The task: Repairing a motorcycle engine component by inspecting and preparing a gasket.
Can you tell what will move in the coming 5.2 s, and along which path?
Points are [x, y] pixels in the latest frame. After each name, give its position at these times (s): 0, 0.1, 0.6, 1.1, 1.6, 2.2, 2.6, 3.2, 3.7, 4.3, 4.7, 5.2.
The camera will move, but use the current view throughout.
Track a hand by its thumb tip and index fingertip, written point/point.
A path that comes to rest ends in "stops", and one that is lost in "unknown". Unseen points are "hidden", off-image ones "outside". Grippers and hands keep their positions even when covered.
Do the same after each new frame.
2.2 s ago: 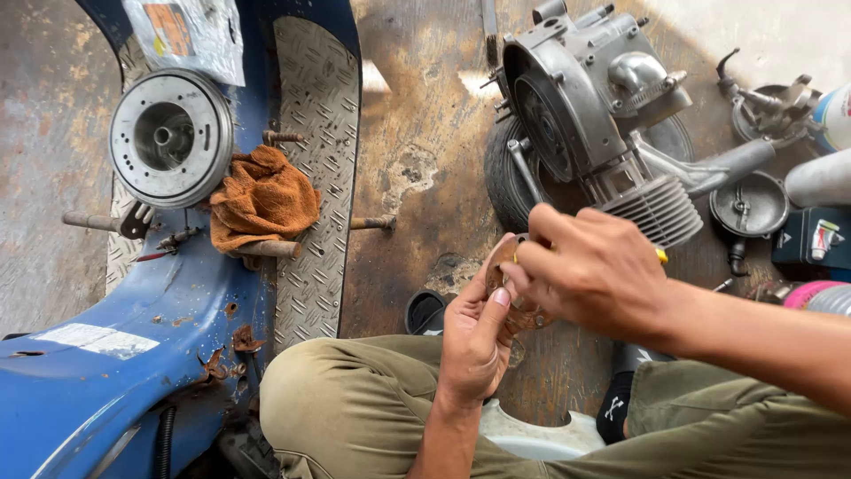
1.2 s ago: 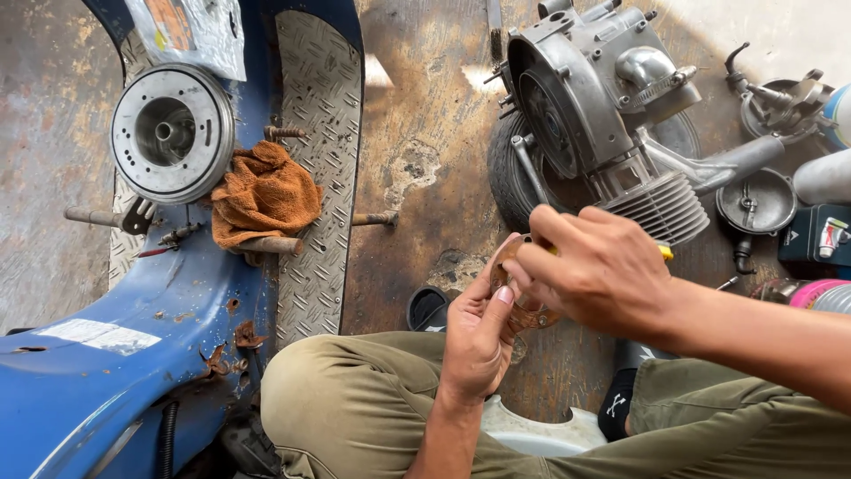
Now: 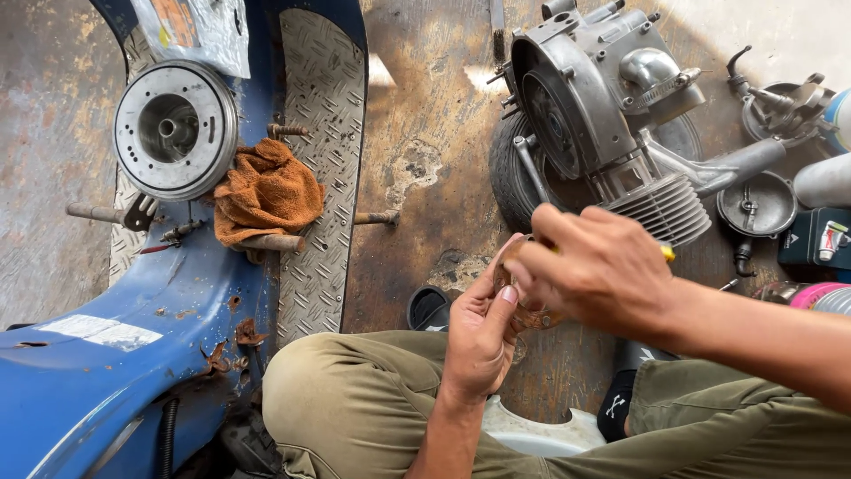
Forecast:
copper ring gasket: [521, 283] [520, 283] [520, 283] [520, 283] [520, 282] [520, 283] [521, 284] [519, 283] [520, 283] [520, 280] [555, 277] [526, 290]
yellow utility knife: [597, 246] [598, 244] [596, 249] [596, 251] [596, 249] [598, 248] [599, 245] [593, 258] [594, 247] [598, 245] [629, 207] [658, 254]
left hand: [516, 292]/[518, 241] [517, 291]/[517, 241] [523, 299]/[514, 242] [522, 294]/[514, 240] [525, 297]/[515, 242] [524, 295]/[515, 241] [522, 300]/[514, 242] [518, 291]/[514, 242] [523, 297]/[516, 243] [521, 300]/[512, 241] [537, 285]/[548, 238] [506, 262]/[526, 247]
right hand: [518, 256]/[535, 256] [519, 252]/[533, 251] [515, 266]/[539, 265] [512, 272]/[540, 267] [515, 270]/[543, 267] [516, 270]/[542, 269] [518, 259]/[538, 254] [511, 275]/[536, 269] [512, 258]/[535, 256] [518, 255]/[546, 256] [588, 209]/[628, 218] [607, 192]/[600, 214]

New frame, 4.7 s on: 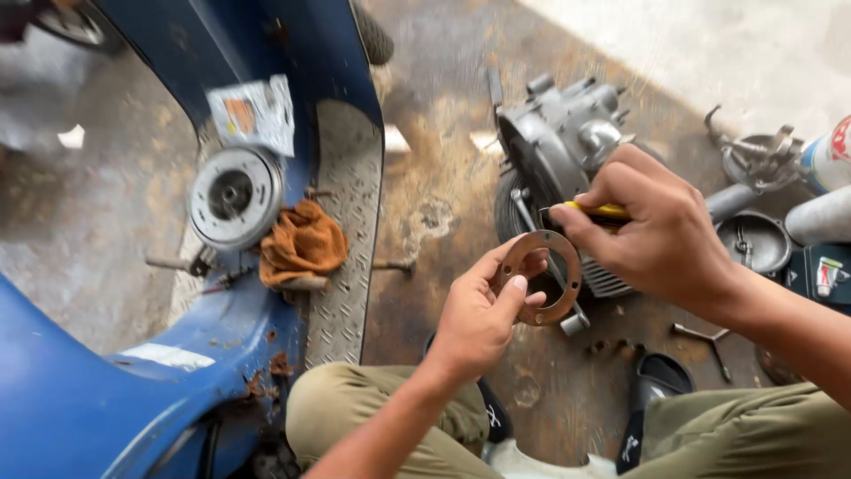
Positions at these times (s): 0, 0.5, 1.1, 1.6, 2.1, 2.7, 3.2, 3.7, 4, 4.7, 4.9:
copper ring gasket: [539, 277] [513, 289] [506, 282] [485, 245] [493, 243] [466, 241] stops
yellow utility knife: [601, 212] [632, 255] [613, 298] [573, 236] [554, 199] [523, 199] [516, 204] [498, 215] [505, 211] [502, 216] [500, 222]
left hand: [522, 284]/[532, 241] [494, 263]/[513, 250] [486, 259]/[501, 247] [483, 202]/[488, 230] [437, 184]/[503, 176] [398, 187]/[473, 172] [424, 195]/[481, 173] [423, 201]/[477, 175] [424, 204]/[474, 176] stops
right hand: [565, 213]/[601, 221] [583, 198]/[580, 218] [555, 282]/[552, 283] [521, 227]/[514, 223] [501, 205]/[496, 198] [490, 213]/[491, 194] [480, 204]/[504, 203] [480, 213]/[502, 233] [492, 204]/[514, 226] [484, 210]/[513, 233] [488, 216]/[509, 242]

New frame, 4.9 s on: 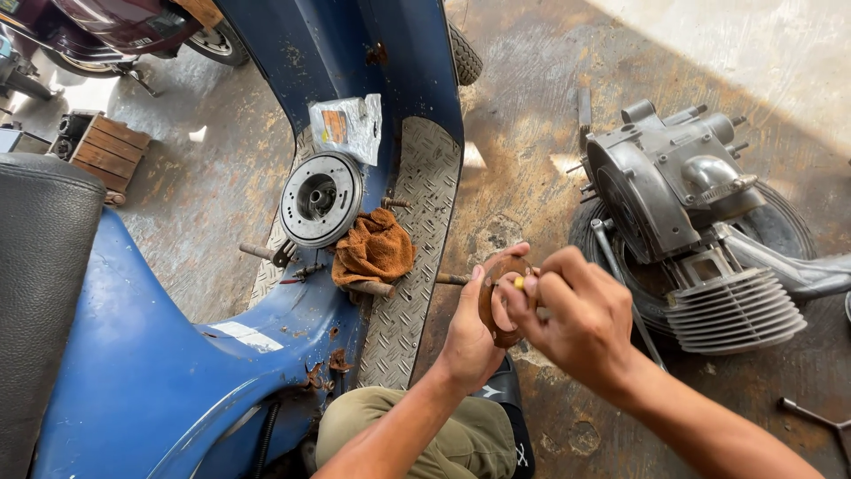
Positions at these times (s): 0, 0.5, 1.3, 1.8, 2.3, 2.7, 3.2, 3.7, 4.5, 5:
yellow utility knife: [535, 285] [536, 283] [545, 268] [546, 268] [544, 271] stops
right hand: [523, 278]/[542, 302] [520, 274]/[542, 295] [523, 261]/[547, 281] [524, 259]/[550, 280] [520, 263]/[548, 286] [518, 271]/[542, 290] [521, 271]/[545, 295] stops

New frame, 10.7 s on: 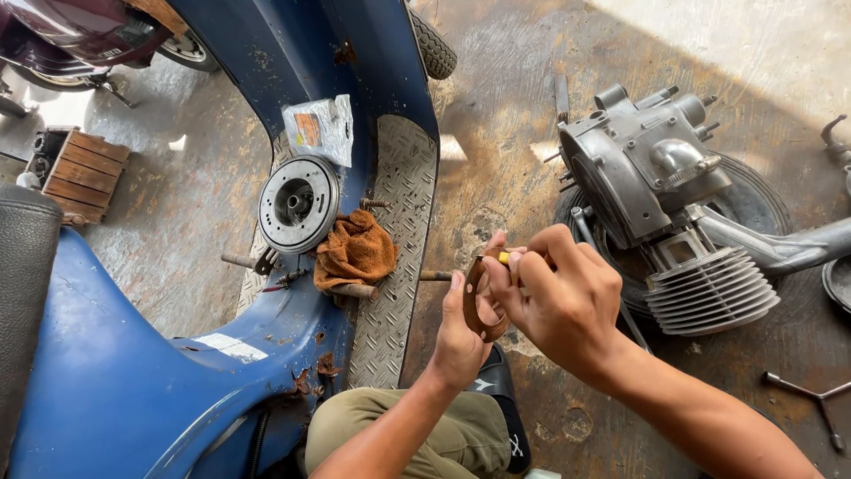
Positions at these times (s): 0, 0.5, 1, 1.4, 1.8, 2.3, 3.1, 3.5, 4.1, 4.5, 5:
copper ring gasket: [489, 294] [488, 294] [493, 302] [515, 343] [494, 317] [506, 302] [511, 316] [512, 318] [504, 320] [492, 308] [498, 308]
yellow utility knife: [520, 261] [516, 268] [564, 247] [571, 250] [569, 304] [574, 284] [572, 286] [569, 287] [549, 277] [541, 278] [527, 280]
left hand: [460, 273]/[503, 237] [461, 276]/[501, 236] [451, 264]/[511, 237] [458, 294]/[539, 265] [457, 287]/[505, 267] [468, 289]/[497, 285] [501, 288]/[502, 286] [493, 282]/[506, 293] [454, 262]/[521, 249] [450, 266]/[511, 246] [463, 271]/[511, 244]
right hand: [502, 252]/[528, 279] [489, 262]/[516, 276] [531, 241]/[562, 252] [577, 243]/[579, 243] [525, 303]/[528, 285] [529, 277]/[530, 267] [520, 281]/[521, 276] [518, 287]/[519, 281] [494, 292]/[504, 284] [519, 288]/[532, 271] [504, 276]/[524, 280]

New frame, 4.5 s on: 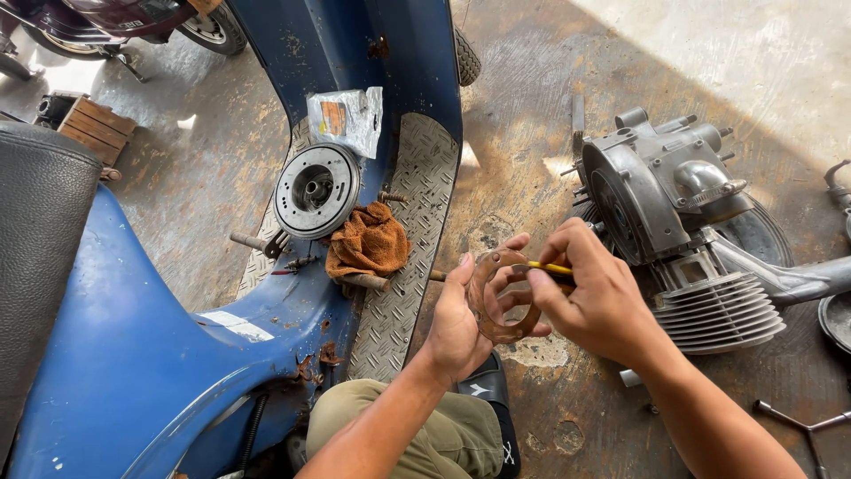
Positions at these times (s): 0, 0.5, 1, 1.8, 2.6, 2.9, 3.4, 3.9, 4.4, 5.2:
yellow utility knife: [555, 270] [543, 269] [537, 275] [530, 289] [528, 291] [530, 288] [535, 287] [533, 290] [539, 283] [539, 283]
right hand: [532, 278]/[546, 263] [521, 263]/[539, 269] [519, 266]/[537, 282] [516, 277]/[527, 292] [512, 282]/[524, 292] [515, 278]/[528, 290] [518, 279]/[529, 291] [504, 288]/[525, 290] [520, 276]/[530, 286] [519, 277]/[531, 293]

